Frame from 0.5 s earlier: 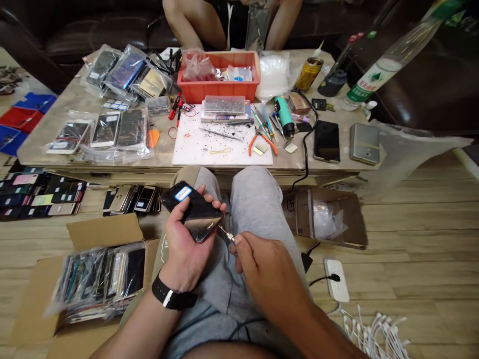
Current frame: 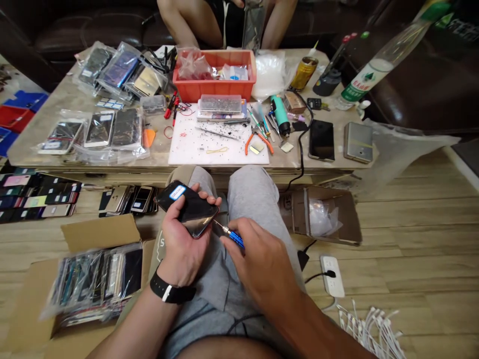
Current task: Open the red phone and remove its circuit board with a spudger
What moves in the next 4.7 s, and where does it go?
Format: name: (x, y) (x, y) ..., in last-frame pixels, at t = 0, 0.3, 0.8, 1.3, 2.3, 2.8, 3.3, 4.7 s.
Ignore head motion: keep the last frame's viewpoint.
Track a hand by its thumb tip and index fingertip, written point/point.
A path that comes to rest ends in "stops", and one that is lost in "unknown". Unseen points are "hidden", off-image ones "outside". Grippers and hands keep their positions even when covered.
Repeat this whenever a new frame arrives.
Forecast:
red phone with black screen: (188, 208) (189, 209) (189, 209) (188, 204) (182, 120) (183, 122) (179, 121) (180, 127)
blue precision screwdriver: (233, 236) (230, 232) (231, 228) (233, 223) (221, 132) (215, 134) (213, 122) (206, 131)
left hand: (187, 196)/(196, 187) (188, 197)/(197, 187) (187, 197)/(196, 186) (185, 192)/(194, 182) (180, 111)/(185, 103) (181, 113)/(185, 106) (178, 113)/(182, 106) (171, 119)/(176, 111)
right hand: (226, 236)/(228, 236) (233, 230)/(234, 245) (235, 227)/(237, 247) (238, 216)/(243, 238) (215, 131)/(218, 129) (215, 126)/(221, 137) (205, 121)/(209, 133) (209, 130)/(213, 143)

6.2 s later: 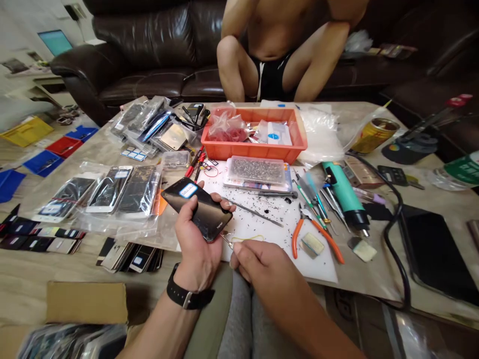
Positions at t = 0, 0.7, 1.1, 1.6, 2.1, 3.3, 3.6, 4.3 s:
blue precision screwdriver: (235, 250) (240, 243) (240, 242) (229, 236) (228, 235) (239, 239) (239, 239) (228, 222)
left hand: (199, 195)/(203, 183) (192, 199)/(198, 194) (194, 200)/(197, 195) (193, 200)/(195, 194) (191, 201)/(195, 194) (192, 199)/(197, 194) (193, 198)/(197, 196) (194, 196)/(195, 186)
right hand: (235, 245)/(238, 272) (230, 238)/(239, 250) (233, 240)/(237, 248) (236, 235)/(238, 249) (235, 234)/(239, 248) (228, 238)/(237, 235) (228, 240)/(237, 235) (219, 222)/(222, 237)

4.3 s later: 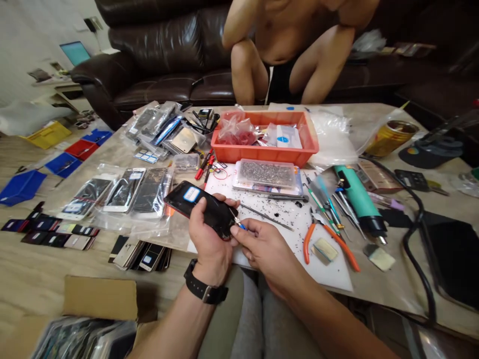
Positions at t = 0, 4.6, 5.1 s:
red phone with black screen: (202, 208) (208, 253) (208, 255)
blue precision screwdriver: (240, 224) (247, 216) (247, 216)
left hand: (207, 198)/(208, 189) (216, 269)/(199, 235) unknown
right hand: (231, 225)/(234, 239) (206, 250)/(223, 254) unknown

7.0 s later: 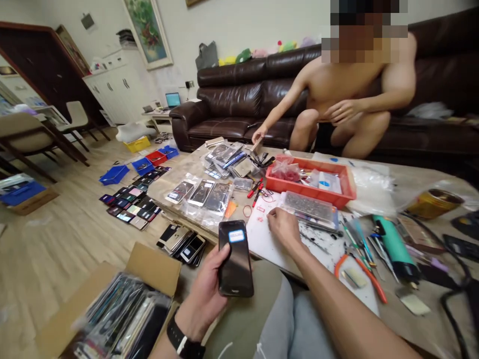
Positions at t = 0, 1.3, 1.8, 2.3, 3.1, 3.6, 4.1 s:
red phone with black screen: (235, 258) (223, 297) (232, 309) (239, 310) (248, 312) (246, 332) (254, 339)
small beige pry card: (354, 276) (354, 276) (354, 276) (354, 276) (354, 276) (360, 278) (292, 309)
left hand: (233, 245)/(236, 242) (226, 271)/(233, 267) (241, 278)/(238, 274) unknown
right hand: (264, 215)/(268, 216) (293, 222)/(297, 220) (295, 246)/(300, 244) (300, 247)/(306, 245) (296, 241)/(301, 240) (353, 276)/(359, 273) (283, 303)/(274, 310)

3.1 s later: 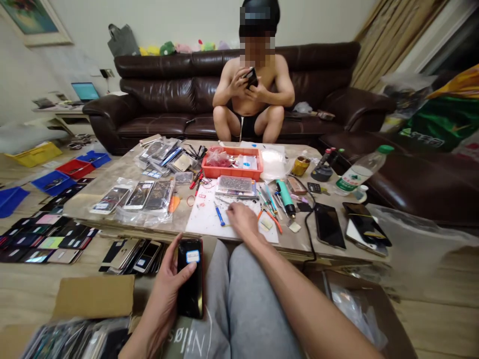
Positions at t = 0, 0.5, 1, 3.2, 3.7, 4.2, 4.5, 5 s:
red phone with black screen: (190, 277) (187, 291) (194, 293) (207, 244) (208, 252) (214, 272) (209, 283) (200, 278)
small beige pry card: (267, 222) (270, 223) (218, 259) hidden hidden hidden hidden (223, 295)
left hand: (200, 259)/(184, 234) (189, 258)/(182, 247) (201, 256)/(193, 246) (209, 247)/(205, 241) (209, 249)/(205, 247) (209, 251)/(205, 252) (207, 243)/(204, 251) (203, 244)/(194, 246)
right hand: (231, 212)/(236, 211) (266, 223)/(270, 220) (211, 256)/(208, 266) unknown

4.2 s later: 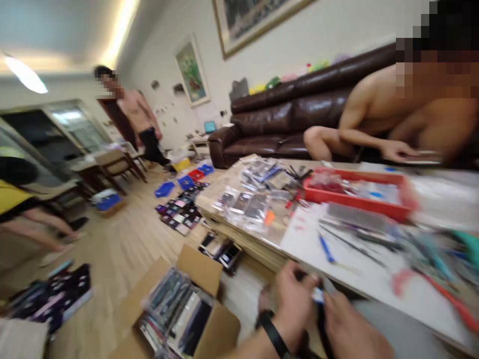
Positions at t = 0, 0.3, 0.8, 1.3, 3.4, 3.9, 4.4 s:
red phone with black screen: (317, 304) (309, 314) (299, 301) (298, 305) hidden hidden (311, 318)
small beige pry card: hidden hidden (333, 339) (330, 334) hidden hidden (347, 323)
left hand: (309, 276)/(305, 275) (308, 267)/(302, 274) (304, 266)/(291, 263) (303, 278)/(290, 263) unknown
right hand: (327, 300)/(318, 315) (327, 311)/(322, 327) (326, 326)/(327, 352) (325, 329)/(327, 348) unknown

